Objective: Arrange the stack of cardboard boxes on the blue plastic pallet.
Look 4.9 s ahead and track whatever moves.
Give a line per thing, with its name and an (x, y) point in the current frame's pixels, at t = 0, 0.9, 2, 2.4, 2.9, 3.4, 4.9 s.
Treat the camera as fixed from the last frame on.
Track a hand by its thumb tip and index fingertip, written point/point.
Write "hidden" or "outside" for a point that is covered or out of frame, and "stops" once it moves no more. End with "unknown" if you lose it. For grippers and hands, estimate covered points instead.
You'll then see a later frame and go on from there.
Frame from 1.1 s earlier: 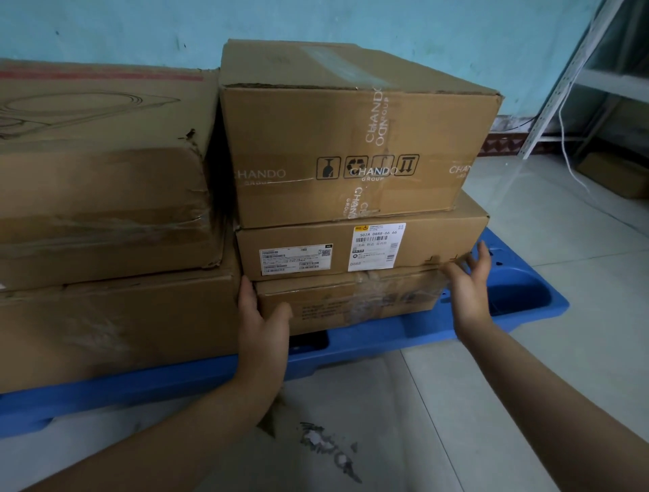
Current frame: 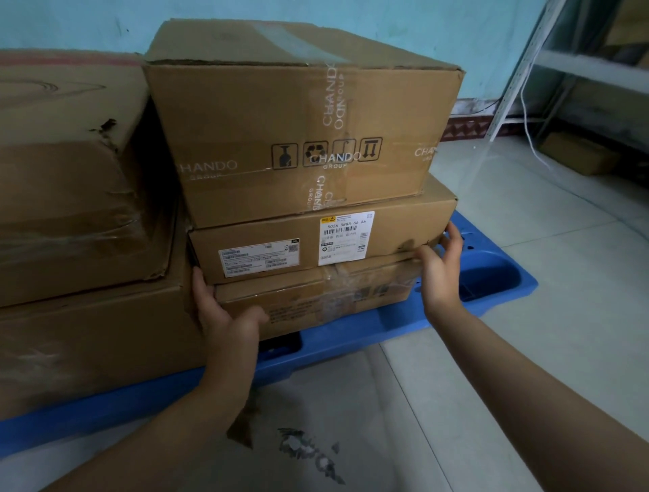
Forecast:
flat cardboard box with two white labels, one with a yellow corner: (324, 238) (333, 256) (288, 275) stops
wide cardboard box with red stripe and cooktop drawing: (76, 178) (76, 178) (76, 178) (76, 178) outside outside outside
left hand: (262, 315)/(200, 263) (265, 330)/(205, 281) (179, 260)/(148, 202) outside outside outside outside
right hand: (418, 244)/(446, 220) (422, 253)/(441, 228) (373, 215)/(414, 165) outside/(12, 214) (49, 257)/(60, 157) (43, 279)/(64, 181) (100, 341)/(133, 265)

